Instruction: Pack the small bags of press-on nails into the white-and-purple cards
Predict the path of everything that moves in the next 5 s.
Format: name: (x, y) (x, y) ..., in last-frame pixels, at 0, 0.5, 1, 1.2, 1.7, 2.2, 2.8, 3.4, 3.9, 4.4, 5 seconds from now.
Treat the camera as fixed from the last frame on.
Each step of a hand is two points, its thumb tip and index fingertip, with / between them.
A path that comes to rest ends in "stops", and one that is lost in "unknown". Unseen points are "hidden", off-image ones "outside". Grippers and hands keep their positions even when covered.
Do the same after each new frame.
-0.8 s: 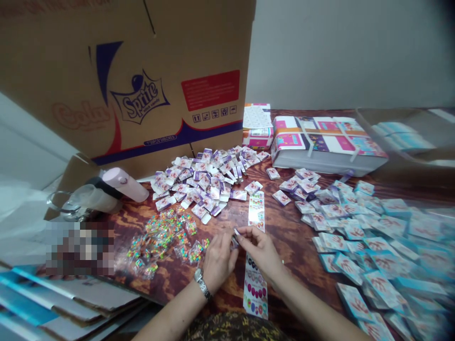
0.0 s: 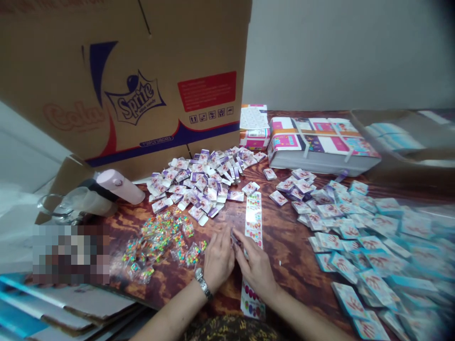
white-and-purple card box: (197, 212) (197, 212) (197, 212) (197, 212) (197, 212) (197, 212) (197, 212) (197, 212) (197, 212) (202, 219) (215, 229)
nail sticker strip: (253, 239) (253, 239) (253, 239) (255, 241) (241, 245) (238, 239) (223, 232) (218, 240) (213, 240) (217, 238) (221, 229)
small bag of colorful nails: hidden hidden hidden hidden hidden hidden (204, 248) (220, 242) (219, 243) (221, 240) (224, 230)
left hand: (228, 247)/(233, 224) (249, 275)/(252, 252) (252, 271)/(247, 240) (250, 252)/(244, 224) (239, 237)/(236, 232) (239, 245)/(235, 229) (202, 251)/(206, 244) (222, 262)/(222, 246) (220, 261)/(225, 250) (203, 225)/(205, 212) (216, 236)/(214, 223)
right hand: (238, 249)/(231, 232) (265, 212)/(267, 198) (256, 243)/(248, 234) (258, 236)/(249, 235) (248, 254)/(243, 262) (246, 238)/(240, 236) (236, 235)/(231, 235) (230, 239)/(229, 241) (227, 246)/(222, 245) (229, 239)/(224, 239) (229, 229)/(225, 228)

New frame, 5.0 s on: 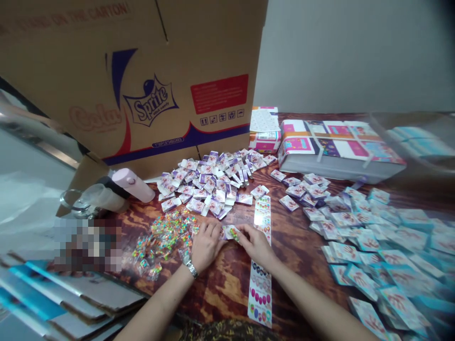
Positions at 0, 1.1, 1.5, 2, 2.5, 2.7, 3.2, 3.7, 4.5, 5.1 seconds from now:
white-and-purple card box: (223, 231) (235, 248) (236, 246) (235, 246) (239, 241) (238, 241) (233, 243) (232, 243) (260, 221) hidden
nail sticker strip: (232, 232) (242, 252) (242, 248) hidden hidden hidden hidden hidden hidden hidden
small bag of colorful nails: (232, 233) (240, 251) hidden hidden hidden hidden hidden hidden hidden hidden
left hand: (224, 238)/(222, 225) (237, 254)/(240, 238) (235, 253)/(237, 236) (231, 253)/(236, 238) (234, 252)/(239, 243) (236, 251)/(238, 241) (231, 250)/(237, 238) (228, 251)/(231, 232) (248, 256)/(247, 232) (257, 281)/(257, 256)
right hand: (237, 232)/(233, 231) (240, 241)/(240, 237) (241, 246)/(240, 237) (240, 245)/(236, 239) (242, 243)/(237, 234) (244, 245)/(238, 236) (240, 240)/(236, 238) (236, 241)/(234, 239) (268, 218)/(267, 210) (263, 252)/(257, 234)

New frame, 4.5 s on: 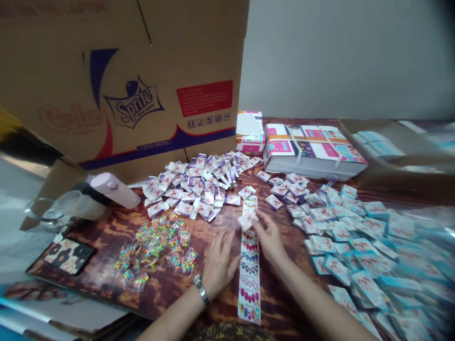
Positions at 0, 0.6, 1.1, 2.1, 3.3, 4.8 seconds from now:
white-and-purple card box: hidden (184, 208) (184, 208) (184, 208) (184, 208) (208, 240)
nail sticker strip: (250, 258) (250, 258) (246, 240) (228, 254) (214, 244) (222, 238)
small bag of colorful nails: hidden hidden hidden hidden (212, 248) (222, 241)
left hand: (237, 255)/(236, 232) (246, 280)/(246, 255) (237, 245)/(243, 243) (231, 252)/(225, 242) (216, 266)/(219, 252) (210, 233)/(207, 237)
right hand: (254, 217)/(254, 209) (251, 250)/(246, 234) (259, 228)/(251, 225) (238, 262)/(229, 254) (221, 250)/(214, 245) (231, 242)/(225, 234)

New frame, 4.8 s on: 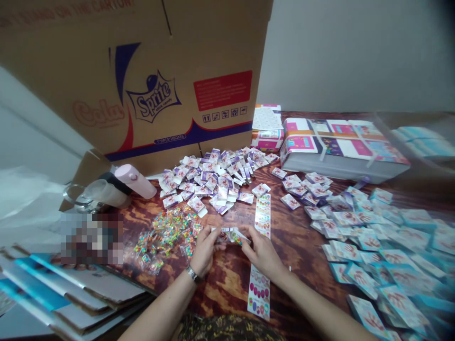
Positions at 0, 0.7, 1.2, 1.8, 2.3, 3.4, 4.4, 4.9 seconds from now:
white-and-purple card box: (221, 235) (230, 251) (237, 250) (239, 248) (243, 246) (236, 242) (281, 194) (291, 201)
nail sticker strip: (235, 234) (240, 253) hidden hidden hidden hidden hidden hidden
small bag of colorful nails: (235, 237) (239, 255) hidden hidden hidden hidden hidden hidden
empty clear plastic bag: hidden hidden hidden (284, 257) (284, 257) (284, 257) (284, 257) (293, 271)
left hand: (223, 228)/(220, 232) (235, 237)/(235, 244) (234, 257)/(242, 239) (234, 256)/(241, 239) (236, 256)/(245, 243) (234, 251)/(237, 233) (256, 267)/(259, 246) (257, 275)/(260, 259)
right hand: (244, 239)/(238, 230) (242, 250)/(235, 233) (240, 248)/(238, 236) (241, 250)/(236, 238) (241, 245)/(238, 236) (241, 240)/(238, 237) (284, 204)/(284, 197) (295, 282)/(296, 288)

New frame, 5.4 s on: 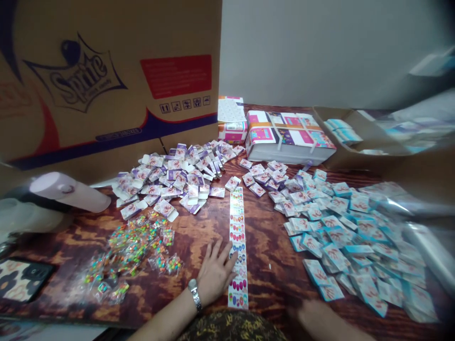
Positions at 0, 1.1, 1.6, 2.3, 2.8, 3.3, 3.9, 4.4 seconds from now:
nail sticker strip: (237, 245) (231, 245) (228, 248) (219, 251) (218, 246) (219, 234) (210, 236) (214, 233)
small bag of colorful nails: hidden hidden hidden hidden hidden (206, 240) (200, 241) (194, 244)
left hand: (235, 270)/(239, 253) (227, 241)/(229, 242) (224, 238)/(224, 240) (221, 249)/(220, 242) (173, 246)/(175, 235) (203, 253)/(206, 240) (210, 258)/(212, 242) (201, 258)/(200, 245)
right hand: (281, 300)/(276, 296) (244, 227)/(233, 222) (236, 253)/(227, 255) (230, 255)/(221, 248) (230, 247)/(223, 248) (225, 235)/(221, 236) (220, 240)/(213, 236) (225, 235)/(216, 233)

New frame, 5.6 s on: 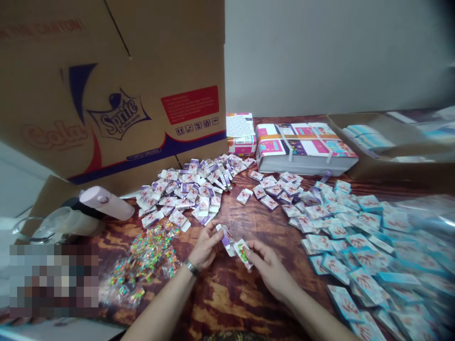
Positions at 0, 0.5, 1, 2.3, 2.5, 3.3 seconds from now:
white-and-purple card box: (226, 238) (224, 245) (227, 257) (231, 259) (234, 257) (231, 252)
nail sticker strip: (243, 254) (241, 264) (244, 267) hidden hidden hidden
small bag of colorful nails: (243, 253) (239, 262) (240, 266) hidden hidden hidden
left hand: (224, 232)/(223, 223) (224, 252)/(223, 233) (229, 272)/(232, 245) (224, 265)/(234, 247) (225, 266)/(235, 248) (228, 265)/(234, 252)
right hand: (243, 249)/(239, 252) (239, 257)/(238, 256) (238, 259)/(238, 247) (236, 258)/(232, 252) (238, 256)/(233, 247) (240, 255)/(235, 255)

